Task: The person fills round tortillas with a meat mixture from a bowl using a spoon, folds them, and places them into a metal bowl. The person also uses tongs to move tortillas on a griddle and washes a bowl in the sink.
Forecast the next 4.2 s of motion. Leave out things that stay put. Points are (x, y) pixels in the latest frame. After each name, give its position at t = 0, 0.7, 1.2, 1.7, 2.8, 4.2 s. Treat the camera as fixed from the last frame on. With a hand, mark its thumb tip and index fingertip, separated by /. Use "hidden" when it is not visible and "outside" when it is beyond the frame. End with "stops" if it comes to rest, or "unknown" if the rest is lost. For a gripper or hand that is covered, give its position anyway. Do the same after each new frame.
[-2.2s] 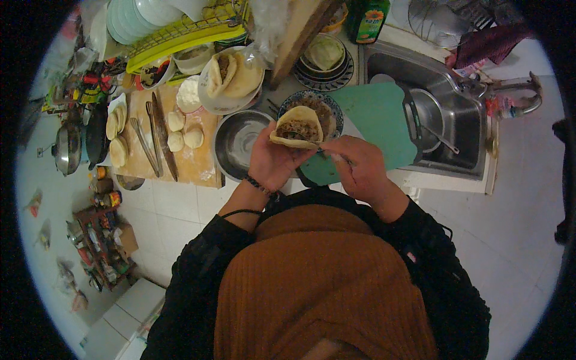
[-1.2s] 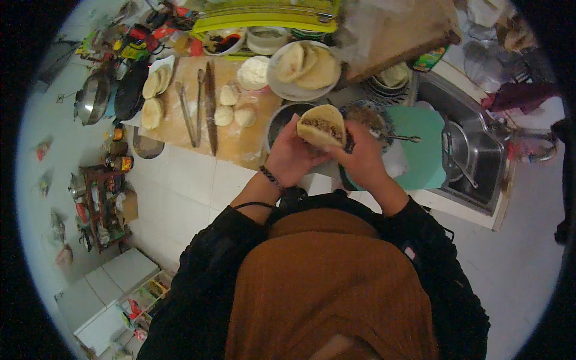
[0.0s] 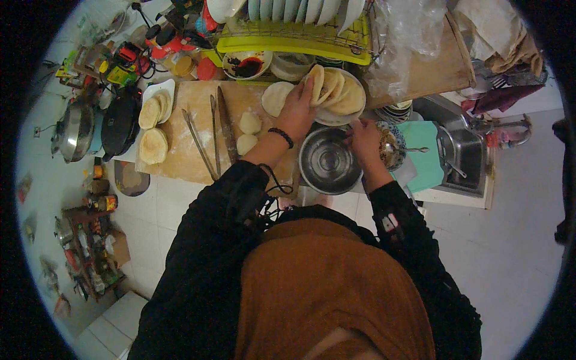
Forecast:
stainless steel bowl: (330, 160) (330, 160) (330, 160) (325, 158) (410, 230) (464, 176)
left hand: (312, 107)/(312, 76) (309, 108)/(306, 76) (279, 149)/(274, 132) (230, 210)/(228, 205) (386, 225)/(382, 221) (454, 190)/(448, 190)
right hand: (354, 121)/(360, 118) (347, 117)/(355, 112) (365, 154)/(365, 156) (343, 178)/(342, 179) (429, 280)/(418, 282) (485, 135)/(486, 128)

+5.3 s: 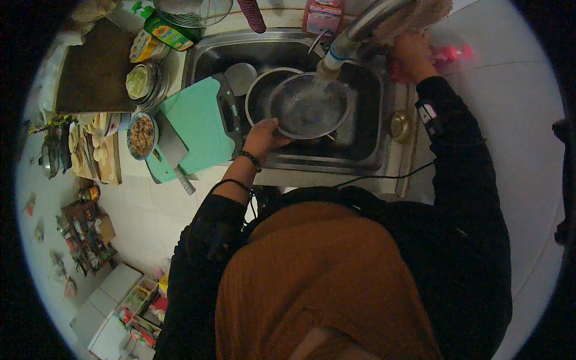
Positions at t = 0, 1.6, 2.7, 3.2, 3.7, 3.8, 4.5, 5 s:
stainless steel bowl: (311, 106) (253, 115) (222, 134) (168, 115) (172, 169) (180, 187) (180, 169) (155, 169)
tan dish cloth: hidden hidden hidden (121, 150) (224, 133) (229, 89) (174, 136) outside
left hand: (281, 121)/(281, 123) (216, 138)/(215, 137) (189, 144)/(185, 134) (146, 152)/(159, 148) (150, 191)/(142, 172) (157, 198)/(148, 180) (156, 189)/(158, 181) (136, 190)/(144, 183)
right hand: (397, 44)/(401, 39) (348, 50)/(344, 32) outside (211, 202)/(200, 182) (219, 171)/(209, 153) (241, 147)/(232, 129) (172, 174)/(159, 165) (241, 65)/(245, 31)

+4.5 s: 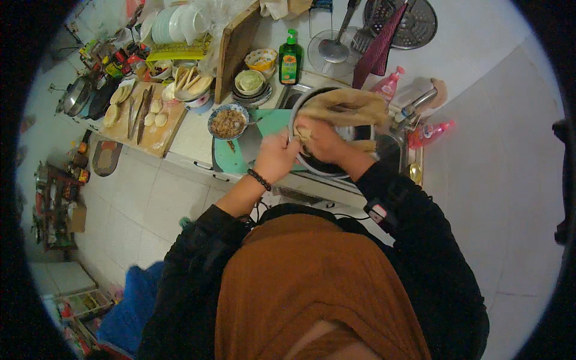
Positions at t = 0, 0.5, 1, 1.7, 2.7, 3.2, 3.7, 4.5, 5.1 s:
stainless steel bowl: (330, 131) (297, 127) (199, 168) (160, 260) (156, 195) (182, 142) (181, 127) stops
tan dish cloth: (342, 110) (427, 80) outside outside outside outside outside stops
left hand: (295, 140)/(295, 136) (262, 136)/(266, 138) (182, 198)/(189, 194) (173, 291)/(174, 288) (161, 219)/(166, 217) (180, 158)/(183, 161) (151, 166)/(151, 162) (197, 91)/(193, 68) (185, 92)/(185, 73)
right hand: (301, 141)/(294, 130) (381, 98)/(386, 86) (378, 19)/outside outside outside unknown

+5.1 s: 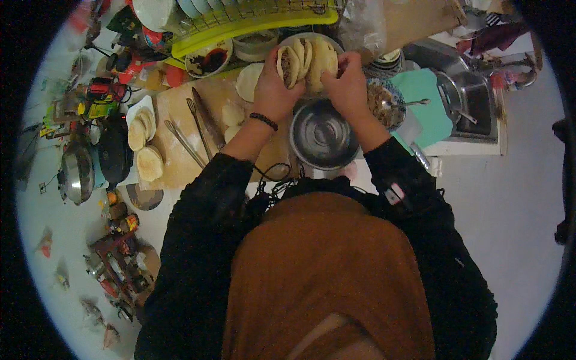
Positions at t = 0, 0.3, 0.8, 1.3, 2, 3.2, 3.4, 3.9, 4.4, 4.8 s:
round tortilla pocket: (288, 67) (302, 115) (324, 129) (327, 128) (327, 138) stops
stack of filled tortillas: (317, 63) (334, 107) (341, 122) (348, 123) stops
round tortilla pocket: (137, 133) (137, 133) (137, 133) (137, 133) (137, 133) (228, 120) (253, 138) (301, 125) (376, 142) (368, 196)
left hand: (303, 83)/(280, 50) (318, 134)/(294, 94) (333, 145)/(316, 111) (333, 143)/(310, 105) (240, 152)/(229, 136) (186, 129)/(216, 128) (220, 156)/(249, 148) (320, 191)/(350, 193) (393, 185)/(400, 190) (383, 191)/(397, 203)
right hand: (325, 72)/(341, 60) (345, 126)/(360, 109) (346, 139)/(357, 127) (366, 141)/(371, 126) (404, 136)/(401, 131) (218, 169)/(221, 152) (247, 178)/(254, 167) (338, 216)/(334, 202) (387, 255)/(410, 229) (372, 272)/(385, 240)

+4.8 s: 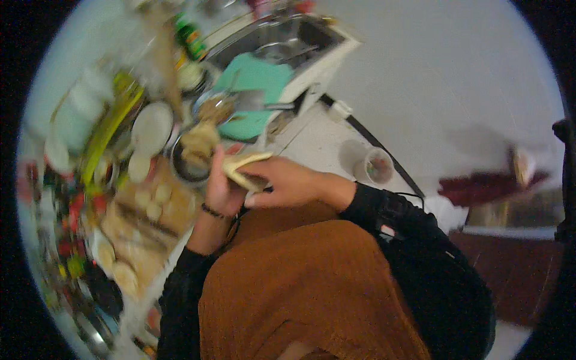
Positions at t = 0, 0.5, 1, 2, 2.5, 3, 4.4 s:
metal spoon: (232, 86) (232, 86) (229, 92) (222, 93) (224, 92) (220, 79) (228, 104)
round tortilla pocket: (245, 169) (227, 189) (218, 201) (222, 170) (220, 157) (215, 133) (213, 178)
left hand: (215, 149)/(243, 147) (240, 194)/(215, 154) (209, 172)/(209, 167) (233, 141)/(205, 156) (232, 138)/(193, 146) (228, 119)/(190, 123) (224, 145)/(189, 160)
right hand: (251, 206)/(237, 174) (238, 176)/(226, 179) (230, 86)/(232, 91) (220, 88)/(220, 95) (224, 83)/(221, 93) (221, 65)/(219, 77) (228, 96)/(225, 104)

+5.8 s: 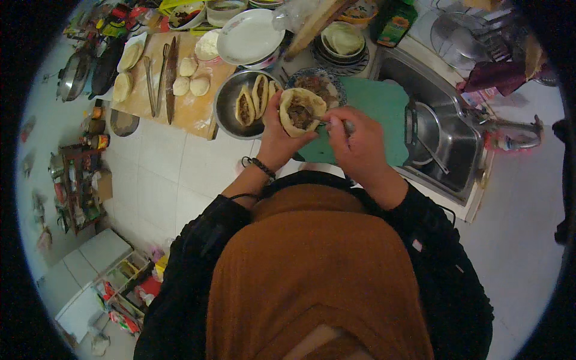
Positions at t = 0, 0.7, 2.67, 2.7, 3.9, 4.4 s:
metal spoon: (324, 121) (345, 105) (325, 102) stops
round tortilla pocket: (301, 112) (225, 106) (233, 98) stops
round tortilla pocket: (131, 56) (131, 56) (131, 56) (131, 56) (107, 98) (206, 259)
left hand: (313, 135)/(280, 93) (237, 121)/(209, 92) (192, 99)/(195, 84) (179, 94)/(181, 80) (159, 90)/(176, 95) (219, 216)/(247, 236)
right hand: (335, 115)/(330, 114) (356, 108)/(352, 106) (277, 125)/(281, 124) (279, 134)/(283, 133) (143, 185)/(152, 178) (236, 248)/(249, 246)

